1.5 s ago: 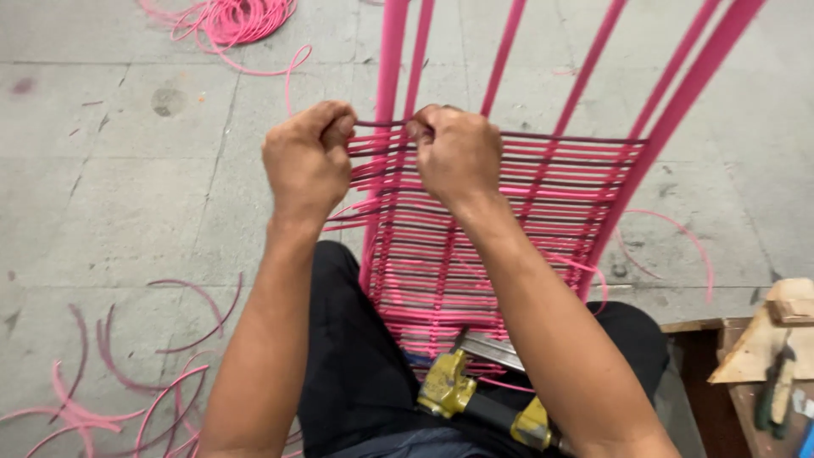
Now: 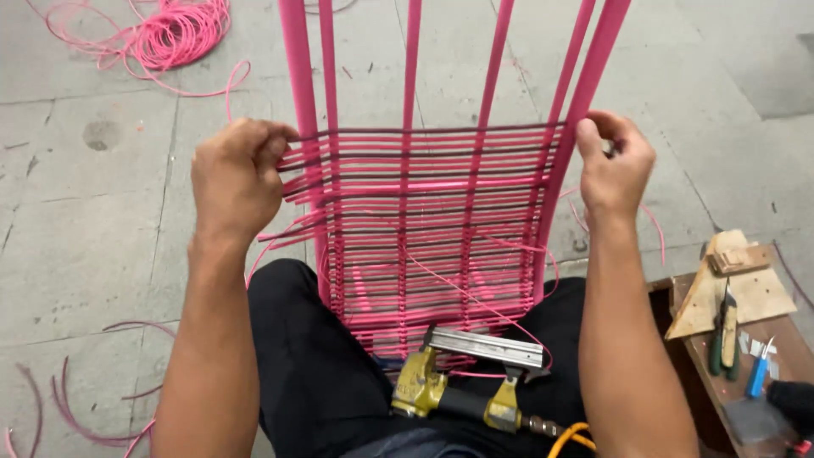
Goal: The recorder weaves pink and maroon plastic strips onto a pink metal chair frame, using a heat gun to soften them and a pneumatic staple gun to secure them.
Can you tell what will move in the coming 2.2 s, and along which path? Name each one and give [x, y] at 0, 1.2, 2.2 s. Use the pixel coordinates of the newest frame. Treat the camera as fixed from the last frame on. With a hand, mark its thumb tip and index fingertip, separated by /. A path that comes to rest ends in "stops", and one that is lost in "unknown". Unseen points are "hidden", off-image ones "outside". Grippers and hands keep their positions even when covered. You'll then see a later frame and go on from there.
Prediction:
long maroon plastic strip: [426, 130] [416, 131] [405, 131]
right hand: [582, 127]/[586, 119] [554, 125]/[559, 130] [398, 138]/[415, 124]

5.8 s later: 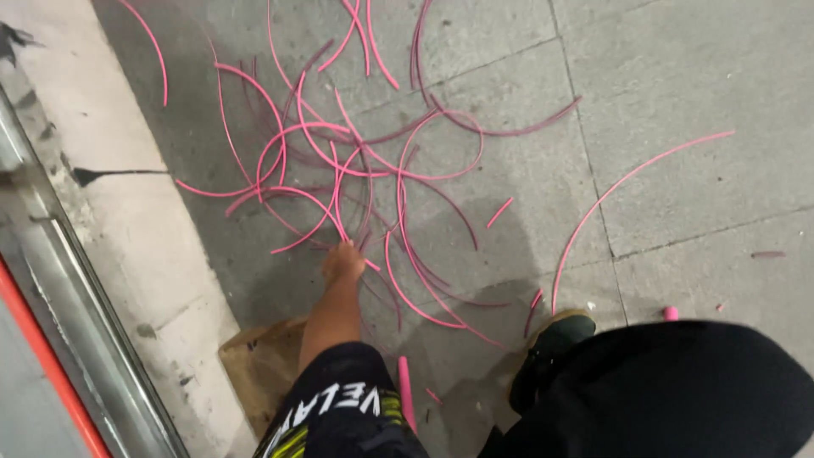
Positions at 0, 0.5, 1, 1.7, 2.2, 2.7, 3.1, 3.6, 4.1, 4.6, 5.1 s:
thick pink plastic strip: [299, 192] [303, 232] [304, 310] outside outside outside outside hidden outside outside outside
thin pink plastic strip: [305, 234] [296, 240] [295, 310] outside outside outside outside outside outside outside outside
short maroon plastic strip: hidden hidden [263, 293] outside outside outside outside outside hidden hidden hidden
left hand: [354, 250]/[349, 249] [360, 253]/[353, 255] [360, 392]/[385, 385] outside outside outside outside unknown

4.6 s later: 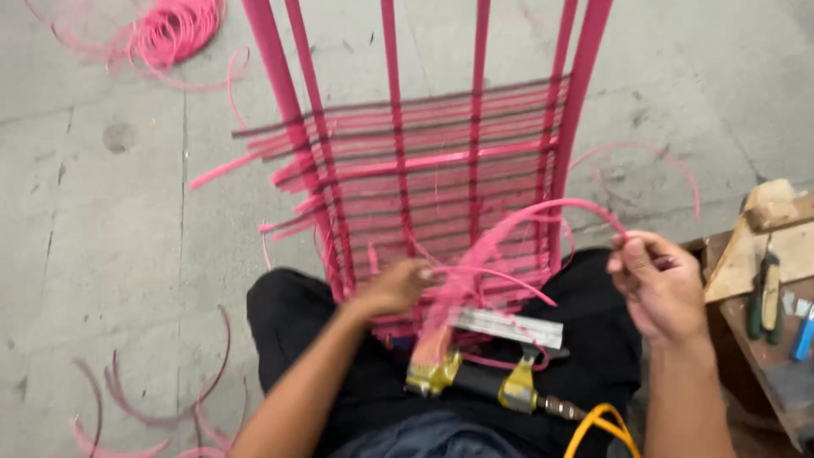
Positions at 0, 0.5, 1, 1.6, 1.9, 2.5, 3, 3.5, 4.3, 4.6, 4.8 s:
thick pink plastic strip: [528, 212] [516, 186] [514, 94] [413, 119] [411, 96] [406, 99] [403, 88] [409, 123] [409, 92] stops
thin pink plastic strip: [458, 270] [479, 281] [444, 261] stops
left hand: [435, 272]/[435, 280] [435, 325]/[428, 303] [491, 237]/[514, 218] [510, 100]/[517, 92] [488, 98]/[505, 88] [491, 98]/[502, 90] [501, 82]/[512, 79] [498, 124]/[508, 121] [522, 83]/[517, 88] [518, 79]/[516, 80] [500, 85]/[514, 82]
right hand: [638, 241]/[622, 240] [700, 202]/[679, 203] [648, 127]/[642, 133] [508, 195]/[510, 180] [489, 205]/[488, 195] [499, 193]/[487, 193] [527, 149]/[523, 137] [541, 118]/[540, 105] [585, 101]/[588, 90] [580, 101]/[582, 91] [578, 97]/[579, 86]

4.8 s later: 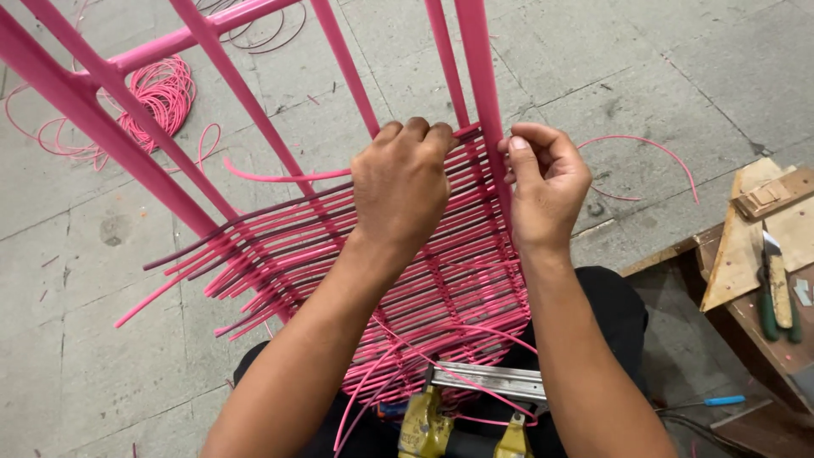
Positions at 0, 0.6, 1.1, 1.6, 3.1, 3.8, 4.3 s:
thick pink plastic strip: [341, 173] [338, 169] [332, 185] [339, 196] [335, 176] [323, 176] [318, 176]
left hand: [428, 148]/[442, 141] [440, 149]/[443, 148] [432, 153]/[432, 154] [447, 171]/[451, 172] [422, 162]/[432, 165] [425, 155]/[429, 152] [440, 136]/[435, 137]
right hand: [514, 139]/[513, 127] [471, 135]/[486, 105] [474, 157]/[479, 129] [483, 156]/[493, 138] [502, 143]/[512, 125] [541, 202]/[549, 180] [476, 144]/[502, 109]

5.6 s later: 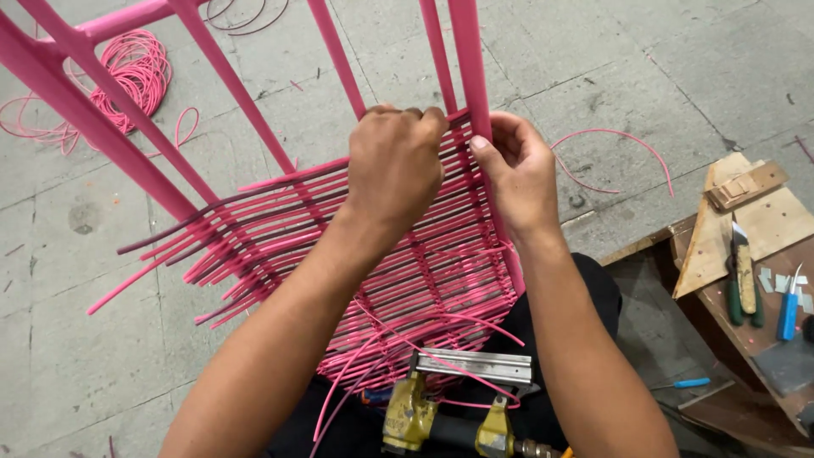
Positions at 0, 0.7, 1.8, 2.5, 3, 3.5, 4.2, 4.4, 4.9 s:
pink metal chair frame: [341, 191] [322, 204] [322, 204] [322, 204] [322, 204] [322, 204] [322, 204] [322, 204] [336, 201]
thick pink plastic strip: [341, 163] [341, 163] [315, 213] [307, 201] [315, 209] [303, 207] [328, 183] [330, 180] [333, 174]
left hand: [424, 136]/[430, 133] [430, 130]/[437, 126] [427, 177]/[430, 173] [427, 165]/[428, 165] [430, 166]/[430, 171] [416, 164]/[416, 167] [433, 154]/[434, 154] [436, 140]/[431, 144] [425, 141]/[433, 143]
right hand: [477, 140]/[483, 117] [501, 184]/[499, 166] [460, 157]/[459, 152] [467, 149]/[455, 131] [460, 146]/[455, 134] [445, 146]/[438, 147] [472, 134]/[458, 131] [482, 131]/[463, 126] [479, 123]/[488, 101]

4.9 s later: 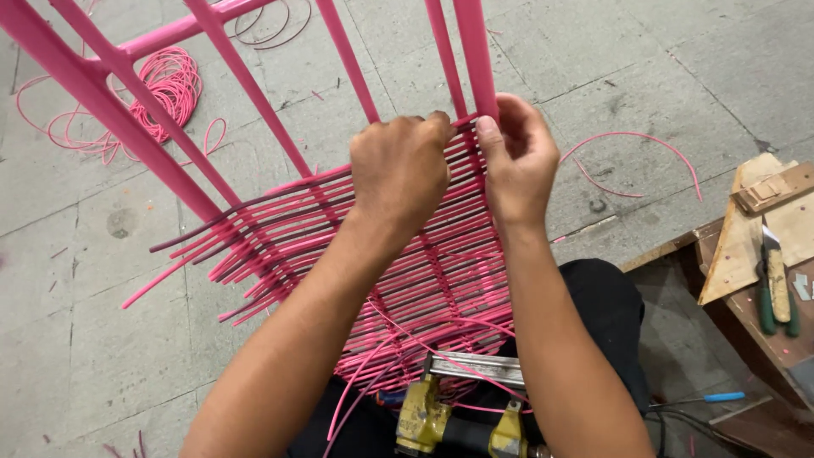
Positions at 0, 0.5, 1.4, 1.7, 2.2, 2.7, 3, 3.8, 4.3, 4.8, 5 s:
pink metal chair frame: [346, 193] [345, 197] [352, 206] [351, 203] [346, 214] [332, 214] [334, 214] [332, 215] [331, 215] [336, 211] [339, 217]
yellow pneumatic staple gun: [463, 413] [463, 413] [462, 418] [463, 413] [578, 265] [544, 206] [544, 203] [543, 201] [537, 201] [541, 198] [532, 195]
thick pink plastic strip: [343, 169] [343, 174] [351, 177] [356, 175] [354, 184] [349, 184] [349, 184] [347, 184] [347, 182] [349, 176] [344, 174]
left hand: [431, 137]/[438, 139] [431, 141]/[438, 145] [426, 151]/[437, 158] [430, 151]/[438, 159] [431, 158]/[437, 157] [433, 153]/[439, 153] [432, 155]/[438, 156] [429, 150]/[436, 152] [431, 150]/[435, 149] [433, 143]/[438, 142] [427, 142]/[433, 137]
right hand: [483, 119]/[492, 98] [474, 113]/[486, 96] [455, 444]/[438, 410] [479, 456]/[444, 388] [536, 312]/[531, 264] [513, 246]/[507, 212] [517, 243]/[508, 212] [516, 244]/[505, 211] [514, 243]/[502, 213] [512, 243]/[504, 222] [507, 241]/[509, 255]

